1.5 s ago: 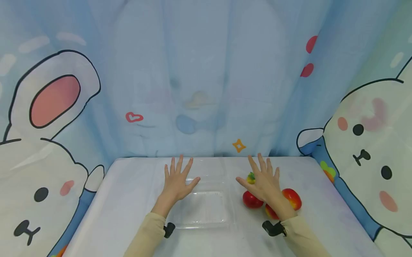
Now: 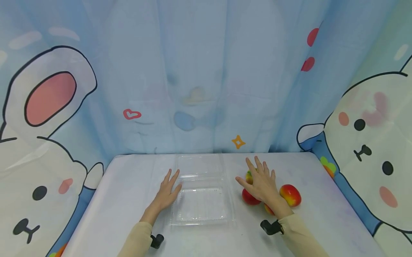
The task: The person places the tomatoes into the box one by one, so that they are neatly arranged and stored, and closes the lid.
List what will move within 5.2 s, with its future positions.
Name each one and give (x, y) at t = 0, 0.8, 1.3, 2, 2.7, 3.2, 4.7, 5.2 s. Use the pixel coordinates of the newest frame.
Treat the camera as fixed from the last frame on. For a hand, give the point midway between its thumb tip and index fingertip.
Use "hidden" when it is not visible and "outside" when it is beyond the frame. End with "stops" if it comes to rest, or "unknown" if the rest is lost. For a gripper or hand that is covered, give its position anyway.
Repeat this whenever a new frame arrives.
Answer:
red and yellow tomato: (290, 196) (290, 196) (290, 196) (289, 195) (292, 193) (288, 187) (244, 175) (218, 178)
right hand: (252, 167) (257, 168) (285, 168) (297, 184) (299, 183) (296, 178) (255, 166) (229, 169)

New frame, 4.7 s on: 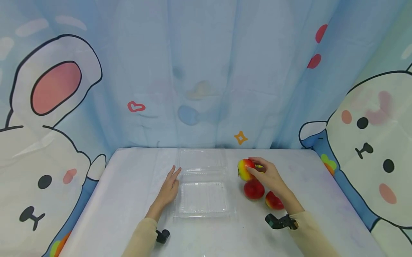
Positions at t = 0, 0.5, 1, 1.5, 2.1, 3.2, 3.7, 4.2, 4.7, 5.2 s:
red and yellow tomato: (247, 170) (221, 172) (201, 181) (195, 186) (187, 189) stops
right hand: (258, 161) (232, 164) (212, 173) (205, 178) (198, 181) (207, 175) (225, 166) (244, 160) (254, 160) (267, 160)

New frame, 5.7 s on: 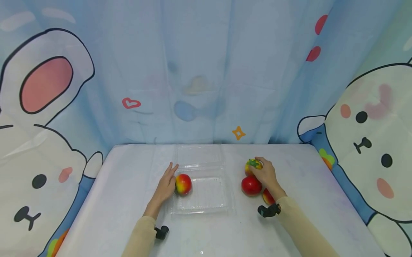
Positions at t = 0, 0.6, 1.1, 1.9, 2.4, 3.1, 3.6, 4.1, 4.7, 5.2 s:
red and yellow tomato with green stem: (254, 168) (255, 168) (260, 162) (243, 162) (225, 168) (203, 184) (195, 191) (191, 196) (188, 199) (187, 199)
right hand: (263, 161) (266, 160) (273, 154) (257, 154) (239, 160) (218, 174) (209, 181) (205, 185) (202, 189) (200, 190)

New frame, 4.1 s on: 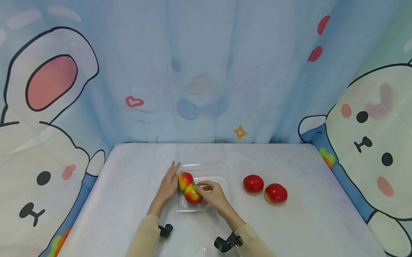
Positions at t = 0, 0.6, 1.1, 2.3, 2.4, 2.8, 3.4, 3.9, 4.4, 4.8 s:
right hand: (207, 183) (204, 187) (203, 188) (212, 183) (214, 182) (223, 174) (251, 161) (281, 164) (297, 169) (297, 175)

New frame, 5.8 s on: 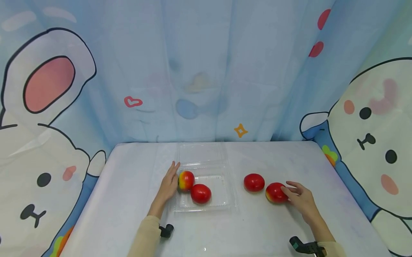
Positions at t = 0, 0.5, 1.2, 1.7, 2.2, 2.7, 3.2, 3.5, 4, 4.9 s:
red tomato with yellow patch: (277, 193) (279, 190) (268, 179) (242, 172) (221, 176) (213, 177) (207, 181) stops
right hand: (293, 182) (296, 180) (285, 170) (258, 163) (237, 166) (228, 168) (222, 171) (222, 171) (221, 174) (227, 166)

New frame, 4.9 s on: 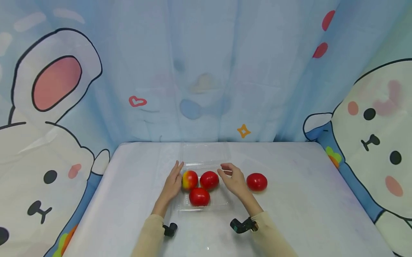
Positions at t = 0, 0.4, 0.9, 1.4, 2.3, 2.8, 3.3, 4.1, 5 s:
red tomato: (257, 182) (257, 182) (257, 182) (257, 182) (257, 182) (257, 183) (256, 181) (249, 178) (237, 177)
right hand: (230, 166) (250, 157) (275, 159) (280, 163) (276, 169) (273, 172) (272, 170) (265, 167) (256, 167)

